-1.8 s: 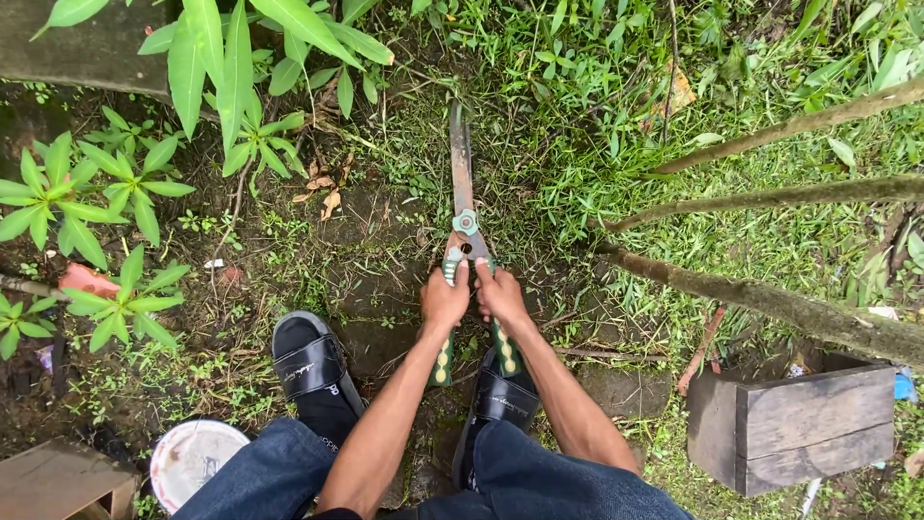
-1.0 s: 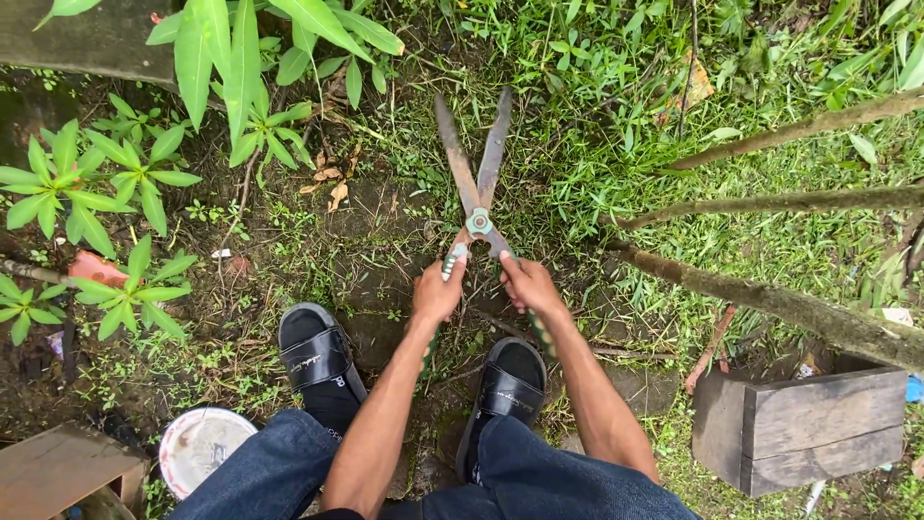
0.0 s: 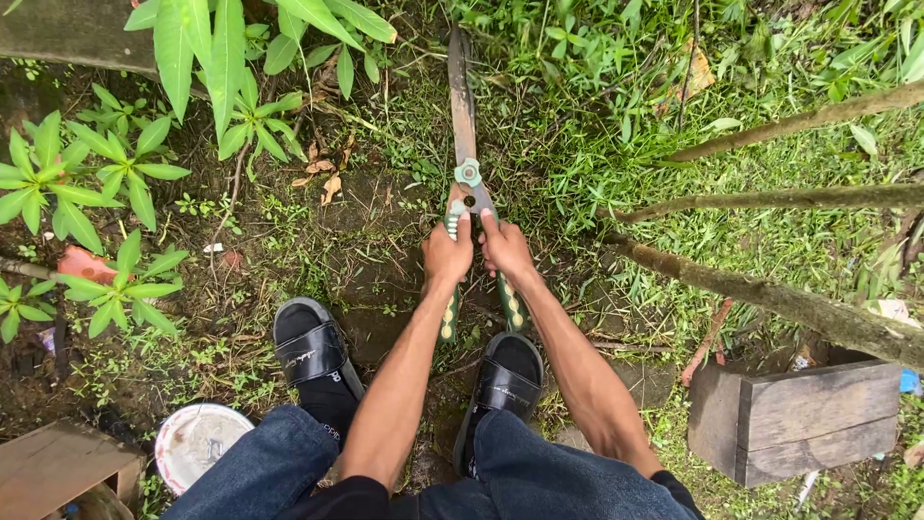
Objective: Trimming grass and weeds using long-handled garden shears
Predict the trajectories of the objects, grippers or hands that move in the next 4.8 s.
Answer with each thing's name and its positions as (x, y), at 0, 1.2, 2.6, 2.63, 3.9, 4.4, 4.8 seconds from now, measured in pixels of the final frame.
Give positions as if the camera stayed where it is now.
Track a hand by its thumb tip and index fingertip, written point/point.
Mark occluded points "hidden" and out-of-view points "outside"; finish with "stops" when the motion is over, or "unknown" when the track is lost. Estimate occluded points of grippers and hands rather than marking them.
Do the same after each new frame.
garden shears with green handles: (468, 175) (453, 218) (447, 206) (446, 206) (447, 221) (452, 220) (451, 215)
left hand: (463, 222)/(465, 237) (454, 262)/(456, 274) (446, 251)/(456, 270) (447, 251)/(455, 271) (443, 268)/(445, 282) (464, 262)/(458, 284) (454, 262)/(455, 279)
right hand: (487, 214)/(480, 241) (479, 251)/(475, 279) (474, 246)/(473, 272) (474, 246)/(472, 272) (478, 262)/(480, 282) (468, 259)/(472, 284) (474, 255)/(476, 279)

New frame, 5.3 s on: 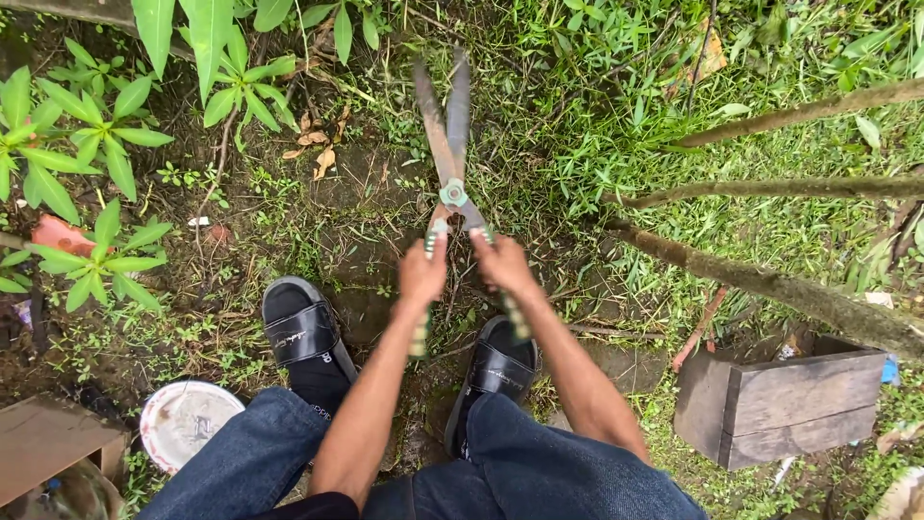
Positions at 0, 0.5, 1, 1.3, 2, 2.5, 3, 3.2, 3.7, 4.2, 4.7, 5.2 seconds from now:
garden shears with green handles: (453, 194) (461, 193) (444, 175) (453, 176) (447, 185) (482, 219) (515, 271) (517, 255) (537, 243) (545, 245) (539, 266) (533, 257)
left hand: (441, 242)/(440, 254) (454, 245)/(452, 254) (416, 221)/(418, 234) (444, 223)/(448, 239) (446, 236)/(445, 246) (455, 261)/(451, 271) (479, 291)/(468, 296) (481, 282)/(473, 294) (502, 275)/(497, 292) (533, 285)/(516, 300) (515, 301)/(499, 315) (500, 289)/(491, 301)
right hand: (471, 233)/(472, 256) (483, 239)/(480, 259) (473, 213)/(473, 236) (474, 214)/(474, 243) (472, 226)/(467, 253) (510, 255)/(506, 283) (541, 312)/(539, 334) (541, 292)/(532, 321) (552, 282)/(540, 309) (555, 288)/(538, 312) (559, 312)/(549, 333) (554, 300)/(547, 323)

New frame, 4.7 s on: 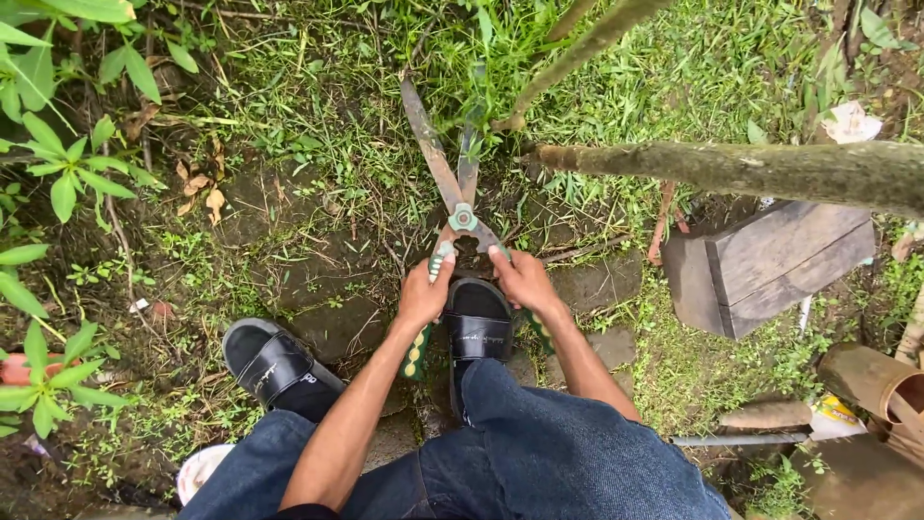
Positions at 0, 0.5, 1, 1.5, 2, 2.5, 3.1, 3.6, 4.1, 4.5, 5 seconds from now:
garden shears with green handles: (462, 218) (452, 212) (448, 203) (455, 207) (441, 210) (438, 195) (427, 183) (447, 205) (419, 220) (413, 204) (418, 205)
left hand: (452, 262)/(446, 280) (432, 257)/(432, 270) (453, 251)/(453, 268) (447, 248)/(447, 258) (415, 253)/(410, 266) (435, 243)/(441, 259) (426, 228)/(430, 247) (447, 250)/(449, 269) (392, 262)/(389, 278) (413, 254)/(422, 270) (404, 253)/(408, 270)
right hand: (498, 255)/(497, 279) (488, 246)/(490, 271) (474, 240)/(470, 269) (479, 243)/(476, 268) (480, 239)/(484, 264) (462, 232)/(459, 261) (453, 221)/(450, 250) (471, 245)/(466, 272) (466, 239)/(479, 264) (439, 243)/(441, 270) (458, 236)/(463, 260)

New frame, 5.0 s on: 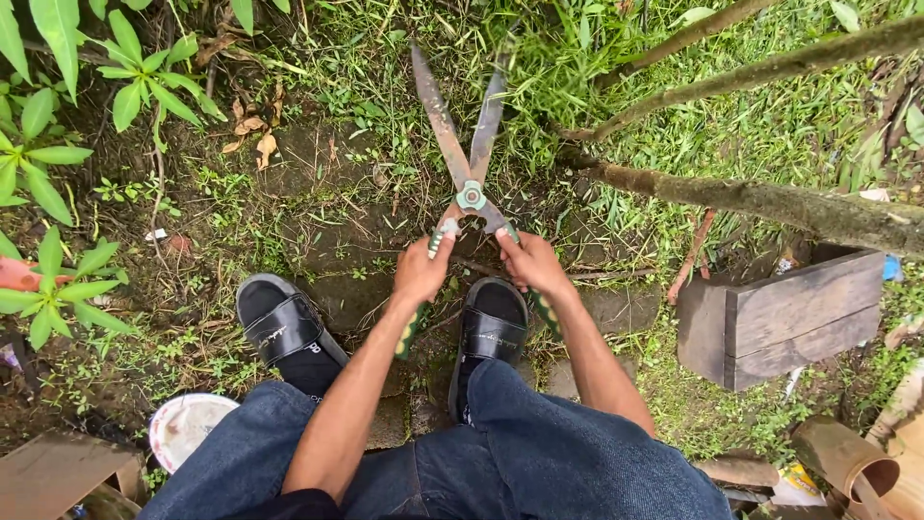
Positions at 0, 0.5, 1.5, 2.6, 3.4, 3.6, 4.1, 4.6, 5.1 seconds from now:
garden shears with green handles: (471, 196) (473, 185) (484, 191) (477, 177) (459, 166) (460, 168) (465, 174) (466, 176) (476, 184)
left hand: (445, 241)/(443, 258) (457, 229)/(459, 245) (448, 232)/(445, 250) (463, 223)/(464, 245) (454, 216)/(456, 236) (456, 219)/(458, 240) (460, 216)/(455, 237) (460, 223)/(460, 245) (458, 228)/(453, 252)
right hand: (505, 235)/(503, 260) (489, 224)/(482, 253) (521, 227)/(517, 255) (493, 222)/(488, 249) (475, 210)/(471, 237) (480, 213)/(476, 240) (482, 216)/(480, 245) (486, 221)/(482, 246) (506, 226)/(506, 252)

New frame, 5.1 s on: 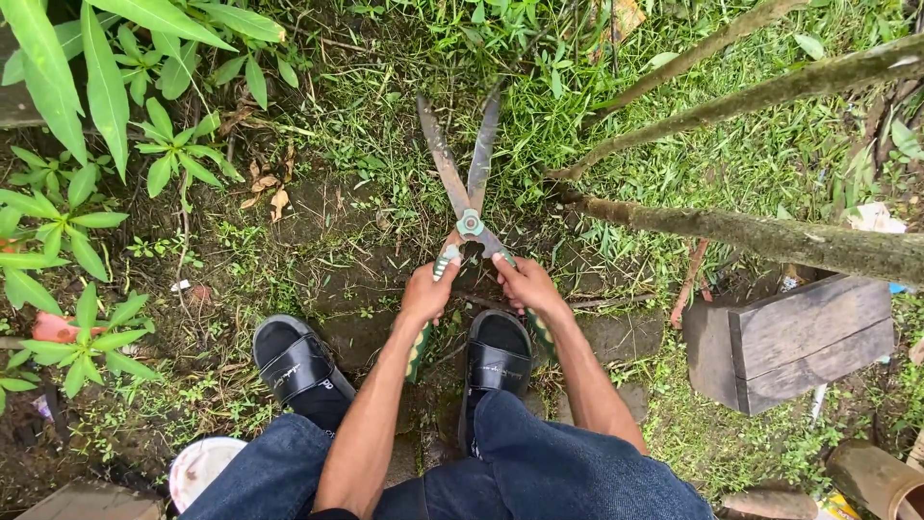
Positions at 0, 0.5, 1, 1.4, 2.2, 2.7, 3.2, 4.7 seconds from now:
garden shears with green handles: (469, 224) (463, 213) (470, 224) (467, 214) (473, 231) (465, 211) (433, 173) (456, 199)
left hand: (455, 265)/(452, 288) (462, 259)/(463, 279) (455, 263)/(451, 288) (450, 258)/(454, 279) (446, 270)/(446, 286) (461, 253)/(464, 273) (430, 217)/(440, 241) (444, 245)/(449, 262)
right hand: (499, 260)/(501, 285) (481, 254)/(478, 278) (497, 256)/(502, 281) (493, 249)/(492, 276) (509, 263)/(511, 288) (482, 249)/(480, 276) (465, 211)/(458, 238) (481, 239)/(476, 264)

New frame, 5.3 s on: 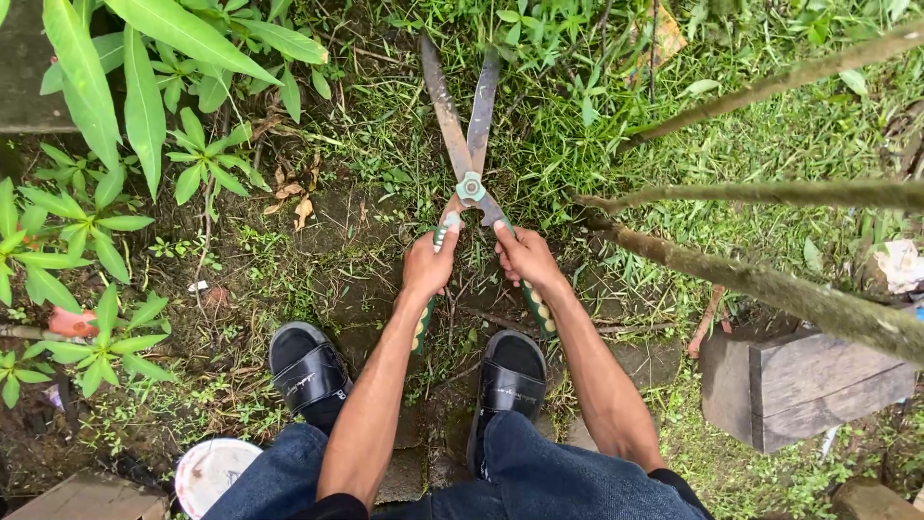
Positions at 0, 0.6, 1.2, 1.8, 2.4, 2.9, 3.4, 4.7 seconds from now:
garden shears with green handles: (469, 189) (472, 195) (476, 227) (471, 248) (478, 249) (487, 257) (488, 269) (464, 235)
left hand: (448, 237)/(451, 252) (462, 239)/(466, 257) (463, 274)/(463, 289) (456, 291)/(456, 307) (471, 295)/(472, 309) (483, 302)/(482, 315) (476, 312)/(479, 329) (459, 277)/(467, 298)
right hand: (500, 228)/(496, 253) (498, 237)/(490, 262) (501, 266)/(495, 285) (501, 289)/(502, 310) (500, 293)/(495, 314) (501, 302)/(497, 322) (508, 312)/(503, 335) (486, 279)/(484, 300)

